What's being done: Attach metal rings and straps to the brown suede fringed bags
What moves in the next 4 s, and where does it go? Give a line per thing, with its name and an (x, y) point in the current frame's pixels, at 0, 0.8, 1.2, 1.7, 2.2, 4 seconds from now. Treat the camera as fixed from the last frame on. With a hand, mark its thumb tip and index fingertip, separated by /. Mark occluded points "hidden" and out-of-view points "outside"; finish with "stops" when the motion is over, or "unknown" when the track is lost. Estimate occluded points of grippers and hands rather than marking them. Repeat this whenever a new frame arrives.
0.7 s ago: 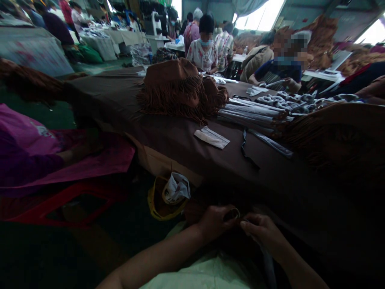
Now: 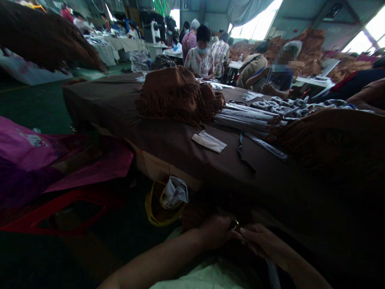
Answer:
brown suede fringed bag: (202, 221) (201, 220) (202, 221) (203, 223) (208, 225) (239, 250)
brown strap in white wrapping: (272, 271) (269, 280) (275, 288) (279, 282) outside (341, 190)
left hand: (244, 237)/(237, 227) (238, 235)/(233, 233) (239, 239)/(233, 234) (240, 248)/(234, 239) (249, 259)/(243, 237) (305, 191)/(273, 191)
right hand: (240, 226)/(242, 242) (240, 228)/(244, 244) (243, 235)/(249, 255) (239, 232)/(245, 249) (236, 223)/(238, 226) (264, 234)/(260, 213)

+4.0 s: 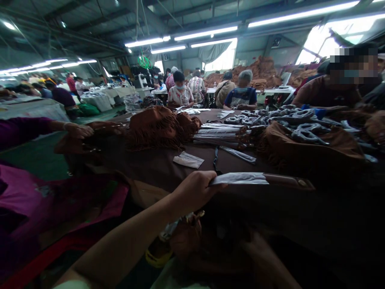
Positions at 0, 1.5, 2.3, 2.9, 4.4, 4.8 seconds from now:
brown suede fringed bag: (208, 253) (231, 243) (232, 246) (231, 246) stops
brown strap in white wrapping: (250, 178) (237, 202) (265, 205) (266, 204) (265, 207) (263, 208)
left hand: (228, 184)/(215, 190) (237, 209)/(235, 188) (270, 218)/(262, 213) (276, 215)/(264, 211) (276, 220)/(262, 216) (271, 224)/(260, 219)
right hand: (241, 237)/(239, 218) (269, 214)/(271, 220) (261, 217)/(260, 221) (263, 215)/(258, 215) (262, 218)/(256, 214) (259, 222)/(254, 212)

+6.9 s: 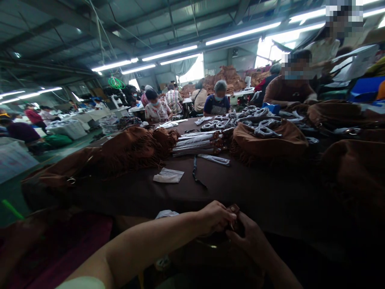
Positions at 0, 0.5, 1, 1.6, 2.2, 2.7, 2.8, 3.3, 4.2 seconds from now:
brown suede fringed bag: (208, 262) (206, 262) (206, 259) (206, 261) (204, 266) (203, 268) (202, 269) (198, 266) (201, 264)
brown strap in white wrapping: (232, 210) (232, 208) (230, 206) (225, 213) (220, 220) (220, 224) (220, 225) (166, 202) (163, 204)
left hand: (239, 217)/(231, 220) (239, 214)/(232, 219) (236, 217)/(228, 218) (228, 213)/(223, 215) (226, 224)/(221, 223) (222, 228)/(219, 229) (221, 229)/(217, 230) (215, 243)/(212, 240) (226, 248)/(215, 242)
right hand: (229, 228)/(228, 220) (232, 220)/(229, 218) (230, 221)/(230, 219) (228, 229)/(227, 225) (228, 241)/(223, 238) (228, 243)/(224, 242) (227, 244)/(224, 241) (226, 252)/(222, 248) (223, 235)/(226, 243)

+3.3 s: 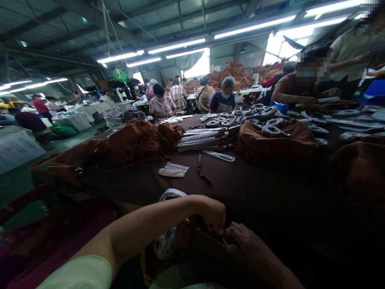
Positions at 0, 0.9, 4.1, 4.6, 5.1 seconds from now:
brown suede fringed bag: (203, 257) (205, 255) (75, 161) stops
brown suede fringed bag: (135, 139) (135, 139) hidden (131, 131) (170, 150)
left hand: (221, 236)/(218, 233) (232, 241)/(221, 235) unknown
right hand: (231, 246)/(227, 242) (227, 230)/(230, 237) unknown

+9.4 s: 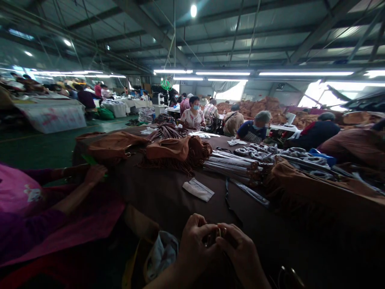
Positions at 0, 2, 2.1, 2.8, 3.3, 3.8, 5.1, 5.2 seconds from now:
brown suede fringed bag: (226, 271) hidden hidden hidden (232, 263) (246, 287) outside outside
brown strap in white wrapping: hidden (230, 174) (231, 175) (239, 186) (246, 203) (234, 233) (237, 246) (237, 242)
right hand: (218, 238)/(216, 228) (215, 165)/(217, 165) (215, 166)/(216, 165) (211, 179)/(214, 178) (217, 192)/(217, 193) (227, 242)/(238, 249) (229, 256)/(240, 267) (229, 250)/(240, 262)

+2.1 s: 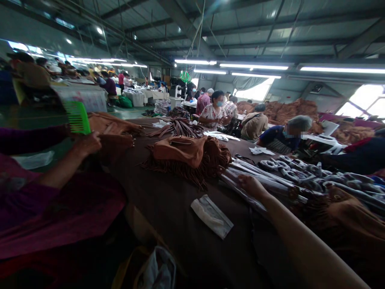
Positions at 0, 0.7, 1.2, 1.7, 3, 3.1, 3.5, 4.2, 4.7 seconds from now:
brown strap in white wrapping: (260, 202) (274, 225) outside outside outside outside outside outside outside
right hand: (237, 183)/(239, 183) (230, 202)/(234, 201) (250, 248)/(247, 244) outside outside outside outside outside outside

